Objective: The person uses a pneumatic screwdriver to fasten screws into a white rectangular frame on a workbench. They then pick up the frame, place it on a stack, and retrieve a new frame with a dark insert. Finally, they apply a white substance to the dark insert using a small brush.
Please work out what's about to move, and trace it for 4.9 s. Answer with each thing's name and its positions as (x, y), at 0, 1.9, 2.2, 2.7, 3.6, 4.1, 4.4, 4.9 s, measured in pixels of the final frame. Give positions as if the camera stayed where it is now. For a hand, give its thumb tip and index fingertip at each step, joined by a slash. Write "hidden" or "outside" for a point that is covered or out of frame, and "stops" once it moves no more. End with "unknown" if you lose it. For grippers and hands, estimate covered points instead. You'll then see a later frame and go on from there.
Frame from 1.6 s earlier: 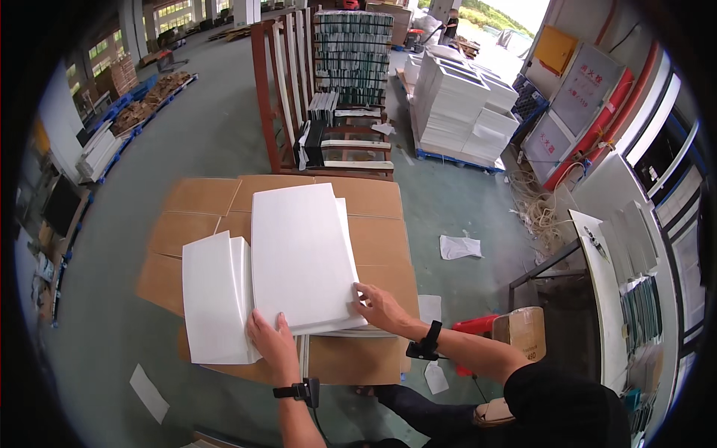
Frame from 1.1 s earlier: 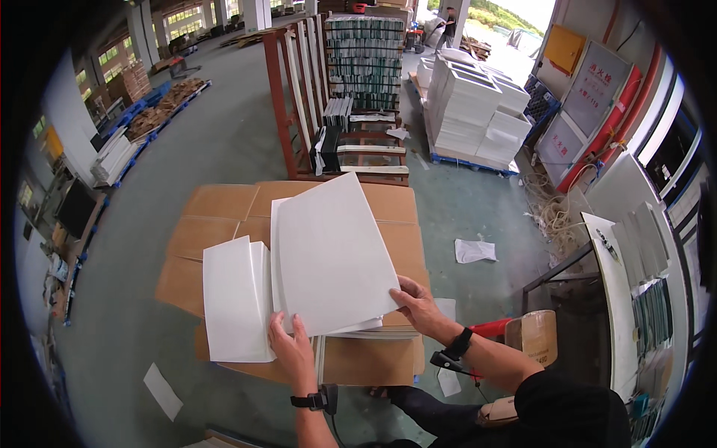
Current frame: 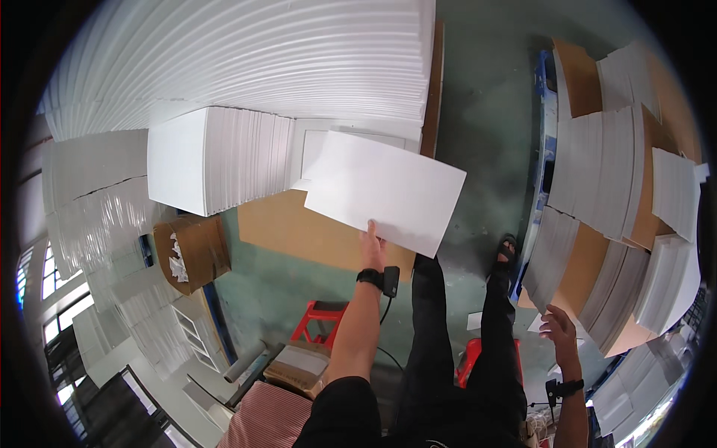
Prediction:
white rectangular panel: (384, 193) (331, 167) (331, 167) (331, 167) hidden hidden hidden hidden
left hand: (370, 220)/(374, 221) (440, 350)/(441, 347) (456, 384)/(463, 382) (493, 402)/(498, 396) (493, 415)/(492, 411) outside outside outside
right hand: (552, 318)/(549, 308) outside unknown

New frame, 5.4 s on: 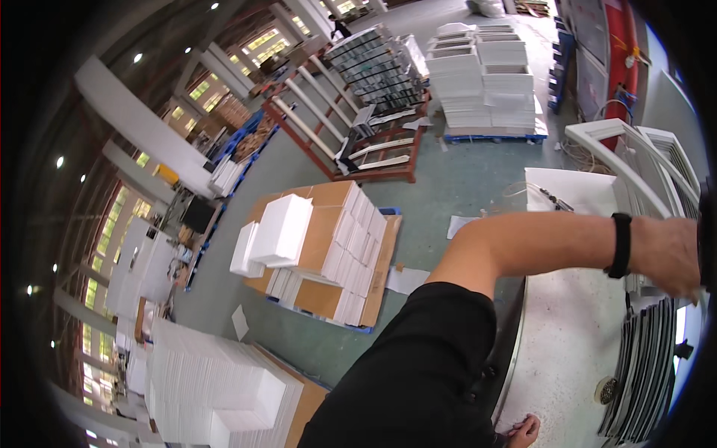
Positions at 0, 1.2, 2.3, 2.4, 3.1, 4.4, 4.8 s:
white rectangular frame: (639, 168) (546, 343) (562, 336) (562, 336) (562, 336) (546, 330) (546, 329)
dark-backed mirror pane: hidden hidden hidden hidden (630, 395) (566, 332) (563, 331)
left hand: (685, 305)/(689, 279) (505, 379)/(521, 390) (662, 371)/(677, 355) (661, 371)/(677, 355) (650, 372)/(659, 363) (534, 267)/(536, 259) (533, 267)/(535, 259)
right hand: (532, 418)/(528, 415) (547, 403)/(552, 398) unknown

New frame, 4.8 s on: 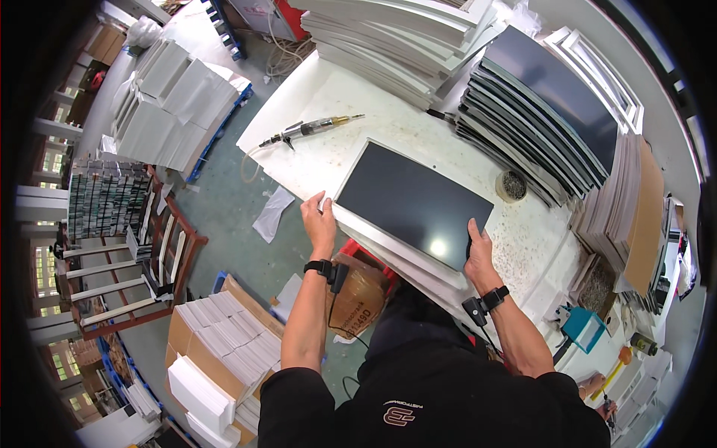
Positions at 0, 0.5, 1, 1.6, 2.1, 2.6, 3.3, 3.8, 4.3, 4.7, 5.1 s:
teal glue roller with hopper: (583, 328) (583, 328) (583, 328) (583, 328) (571, 319) (591, 324) (515, 227) (509, 222) (479, 203) (422, 166) (380, 133)
left hand: (327, 201)/(322, 194) (327, 202)/(319, 192) (459, 233)/(468, 200) (479, 235)/(488, 207) (539, 318)/(563, 289) (542, 321)/(556, 297) (343, 180)/(333, 164) (344, 178)/(337, 163) stops
right hand: (470, 219)/(466, 219) (463, 223)/(478, 252) (468, 244)/(472, 246) (512, 278)/(515, 269) (553, 342)/(556, 347) (574, 339)/(575, 341) (525, 255)/(529, 252) (520, 248)/(526, 244) (493, 229)/(498, 223) (440, 194)/(451, 185) (394, 161)/(406, 155)

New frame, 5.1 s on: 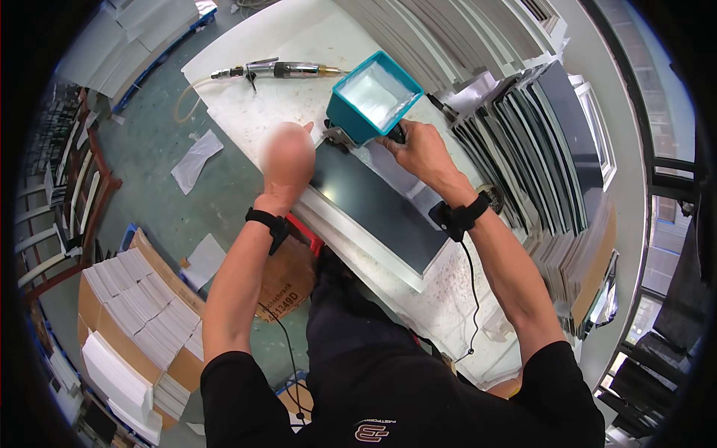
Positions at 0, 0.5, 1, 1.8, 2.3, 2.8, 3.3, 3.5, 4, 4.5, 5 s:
teal glue roller with hopper: (373, 101) (476, 211) (455, 250) (353, 128) (427, 199) (525, 290) (529, 349) (525, 345) (514, 338) (524, 342) (524, 342)
left hand: (304, 143)/(310, 125) (302, 140)/(308, 123) (301, 137)/(307, 120) (287, 128)/(285, 108) (282, 132)/(286, 113) (267, 127)/(272, 118) (263, 119)/(266, 111) (267, 121)/(269, 113) (266, 121)/(268, 113) (258, 121)/(255, 109) (271, 135)/(268, 124)
right hand: (383, 141)/(398, 137) (477, 247)/(484, 242) (463, 283)/(472, 280) (359, 178)/(375, 170) (435, 235)/(446, 233) (504, 313)/(501, 314) (508, 356)/(511, 359) (504, 352)/(507, 355) (492, 345)/(496, 350) (528, 364)/(537, 364) (570, 304)/(588, 297)

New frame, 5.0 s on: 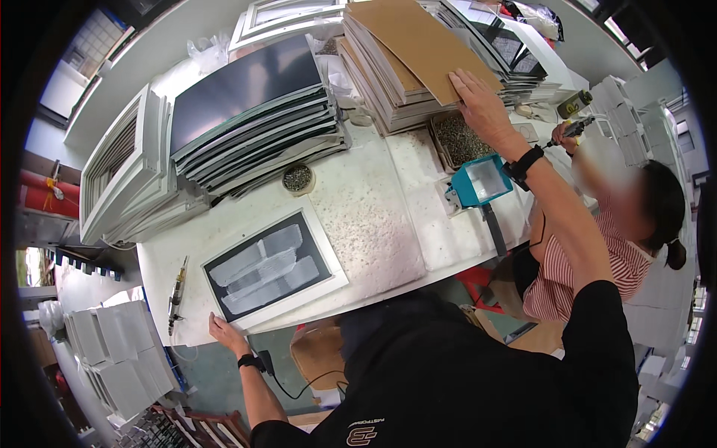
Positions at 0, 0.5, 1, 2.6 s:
brown and white backing board: (423, 47) (473, 35) (409, 159) (293, 344)
left hand: (215, 318)/(211, 314) (219, 310)/(213, 308) (216, 313)/(219, 311) (234, 348)/(248, 337)
right hand: (459, 97)/(453, 69) (542, 38)/(542, 41) (544, 176)/(531, 164) (366, 312)/(350, 301)

